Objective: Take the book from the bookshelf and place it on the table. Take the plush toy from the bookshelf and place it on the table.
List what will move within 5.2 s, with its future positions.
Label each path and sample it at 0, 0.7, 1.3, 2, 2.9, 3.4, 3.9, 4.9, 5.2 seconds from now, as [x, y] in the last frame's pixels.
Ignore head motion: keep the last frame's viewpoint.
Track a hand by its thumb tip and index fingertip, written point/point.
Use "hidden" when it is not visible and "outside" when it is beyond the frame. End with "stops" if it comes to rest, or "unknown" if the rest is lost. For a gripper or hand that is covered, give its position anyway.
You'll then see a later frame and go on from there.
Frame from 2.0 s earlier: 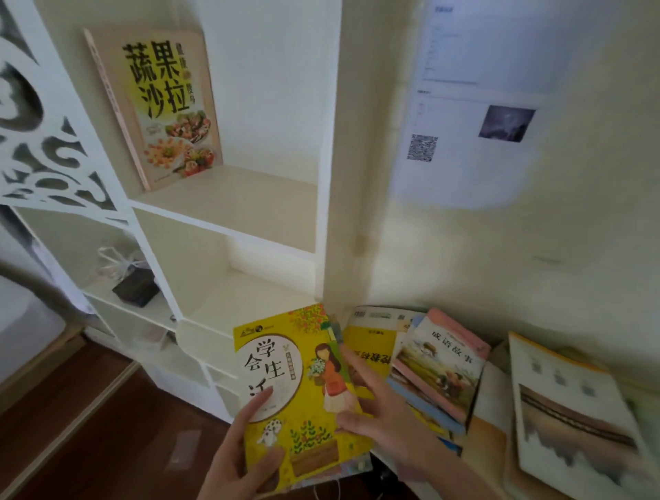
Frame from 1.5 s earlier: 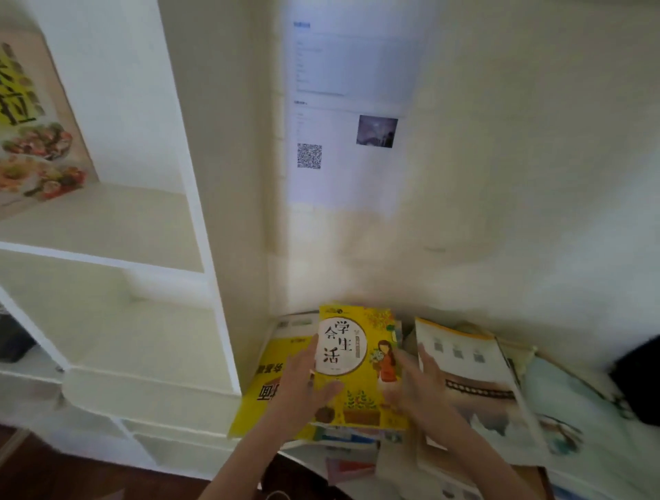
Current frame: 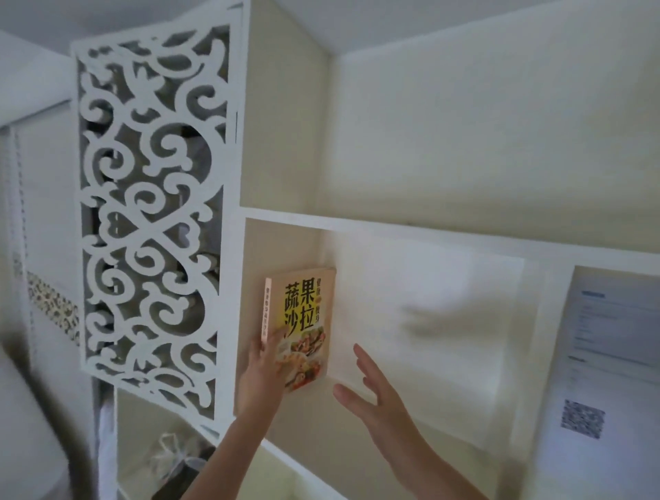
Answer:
peach salad cookbook: [299, 330] [306, 416] outside outside hidden hidden hidden hidden hidden
left hand: [292, 357]/[288, 325] [222, 450]/[228, 368] outside outside unknown
right hand: [331, 385]/[351, 340] [350, 438]/[388, 320] outside outside unknown

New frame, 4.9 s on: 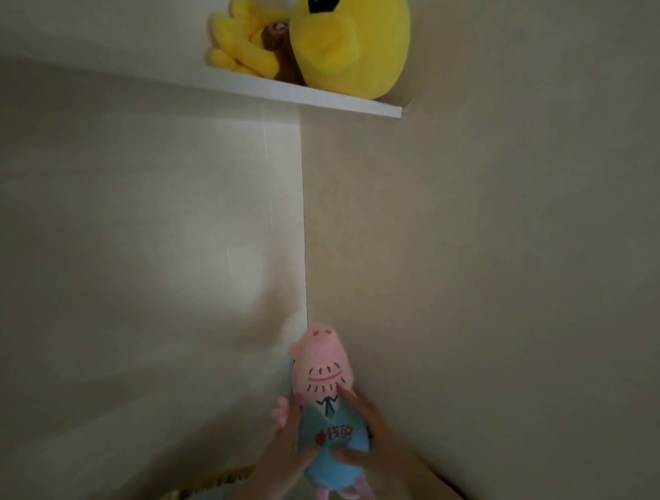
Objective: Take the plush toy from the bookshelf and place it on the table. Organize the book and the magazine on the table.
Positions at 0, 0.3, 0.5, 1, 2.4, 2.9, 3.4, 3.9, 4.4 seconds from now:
pink pig plush in blue shirt: [327, 407] [303, 452] [261, 444] stops
yellow dog plush: [320, 43] [320, 43] [320, 43] [311, 8] [329, 381] [315, 431] [338, 443] stops
left hand: [344, 436]/[291, 387] [294, 386]/[279, 373] [299, 307]/[297, 287] [303, 21]/outside [308, 414]/[276, 380] [280, 453]/[270, 417] [260, 494]/[266, 460] outside outside
right hand: [328, 457]/[339, 381] [346, 418]/[347, 362] [347, 322]/[361, 281] [317, 1]/outside [357, 410]/[389, 357] [346, 443]/[363, 396] [355, 473]/[367, 435] outside outside

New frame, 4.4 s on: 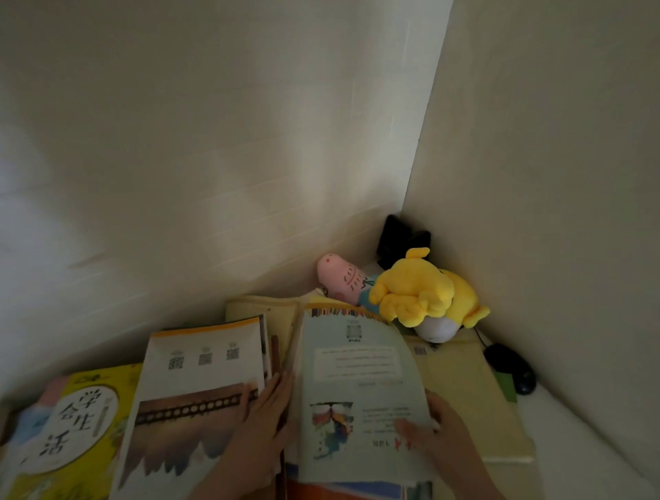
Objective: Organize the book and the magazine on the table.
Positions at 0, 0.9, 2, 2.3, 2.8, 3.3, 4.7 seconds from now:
white magazine with illustrated couple: [356, 397] [312, 381] [316, 359] [327, 381] [362, 402] [376, 397] [388, 314]
orange magazine with doctor illustration: [345, 492] [345, 492] [345, 492] [345, 492] [293, 361] [305, 359] [344, 386]
left hand: [300, 418]/[297, 368] [282, 394]/[282, 378] [326, 426]/[300, 371] [335, 390]/[304, 338] [307, 375]/[306, 346] [326, 359]/[317, 336] [321, 376]/[317, 340]
right hand: [392, 417]/[402, 399] [397, 388]/[410, 353] [403, 397]/[437, 342] [401, 401]/[421, 358] [419, 433]/[429, 385] [428, 432]/[440, 383] [402, 390]/[431, 341]

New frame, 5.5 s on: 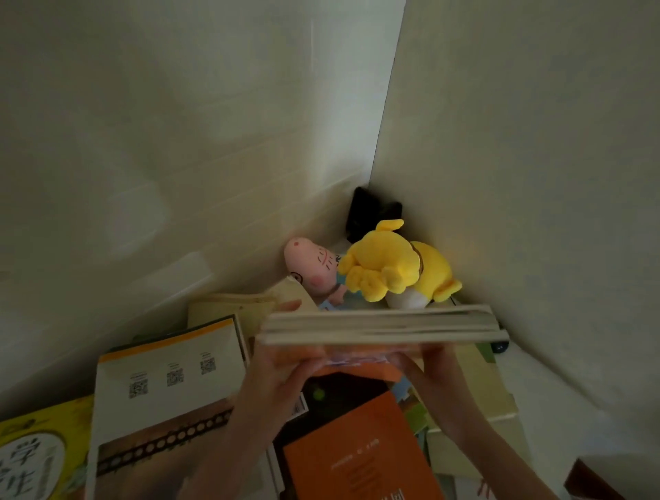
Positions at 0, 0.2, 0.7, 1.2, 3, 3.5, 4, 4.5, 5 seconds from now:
white magazine with illustrated couple: [379, 314] [350, 240] [361, 253] [360, 255] hidden hidden hidden hidden [378, 248]
orange magazine with doctor illustration: [366, 350] [343, 309] [350, 316] [351, 318] [318, 307] [296, 301] [275, 294] [281, 289] [379, 269]
orange and black book: [356, 448] [356, 448] [356, 448] [356, 448] [412, 448] [355, 277] [323, 378] [329, 379] [354, 343]
left hand: [323, 356]/[311, 311] [308, 325]/[289, 290] [314, 325]/[295, 299] [314, 326]/[297, 303] [317, 304]/[294, 277] unknown
right hand: [387, 354]/[399, 318] [379, 327]/[387, 297] [380, 329]/[389, 307] [382, 332]/[388, 312] [414, 429]/[424, 415] [429, 232]/[439, 231] [349, 453]/[326, 448] [356, 371]/[355, 312] [387, 365]/[439, 288]

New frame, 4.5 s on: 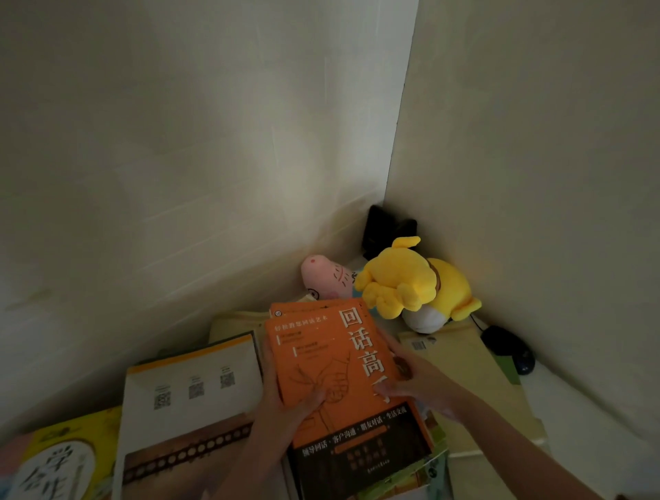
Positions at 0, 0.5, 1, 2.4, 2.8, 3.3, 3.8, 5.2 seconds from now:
white magazine with illustrated couple: hidden [393, 265] [379, 250] hidden hidden hidden hidden hidden
orange magazine with doctor illustration: [299, 306] [393, 287] [380, 267] hidden hidden hidden hidden hidden
orange and black book: [345, 397] [370, 359] [372, 353] [354, 411] [351, 399] stops
white magazine with bridge picture: [194, 428] [194, 428] [194, 428] [194, 428] [196, 458] [200, 450] [195, 446] [202, 394]
left hand: [329, 393]/[272, 333] [344, 378]/[274, 310] [351, 367]/[280, 303] [316, 405]/[291, 357] [155, 495]/[111, 434] [164, 461]/[152, 439] [161, 474]/[143, 430] [140, 431]/[106, 396]
right hand: [373, 390]/[372, 330] [405, 383]/[455, 305] [393, 370]/[459, 303] [378, 403]/[387, 350] outside/[234, 407] outside/[247, 395] outside/[248, 393] [228, 399]/[234, 365]

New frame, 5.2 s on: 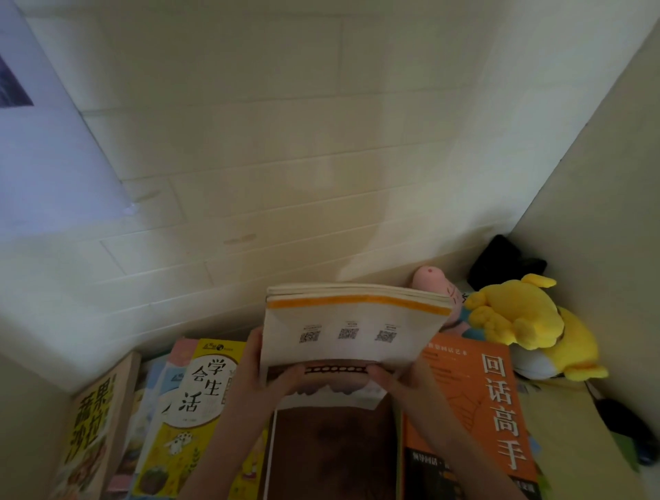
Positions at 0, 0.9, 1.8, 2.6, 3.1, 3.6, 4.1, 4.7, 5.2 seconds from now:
white magazine with bridge picture: [345, 356] [349, 430] hidden hidden hidden outside outside stops
brown notebook with house picture: hidden [347, 397] [309, 430] [285, 415] [312, 414] [321, 436] [324, 437] [351, 437] [335, 465]
magazine with red deer cover and blue back: hidden hidden hidden [241, 357] [247, 363] [233, 415] [234, 418] [228, 409] [236, 343]
white magazine with dark photo: hidden hidden hidden hidden [210, 423] [173, 474] [176, 497] stops
left hand: [310, 367]/[288, 330] [239, 357]/[246, 354] [265, 394]/[242, 353] [233, 382]/[234, 378] [243, 404]/[227, 349] [200, 393]/[190, 356] [201, 395]/[200, 357] [191, 363]/[192, 360] [158, 339]/[166, 340]
right hand: [366, 368]/[371, 342] [372, 415]/[371, 394] [345, 422]/[357, 392] [332, 411]/[339, 423] [332, 401]/[380, 339] [341, 412]/[359, 349] [338, 411]/[361, 352] [342, 408]/[355, 355] [340, 415]/[352, 361]

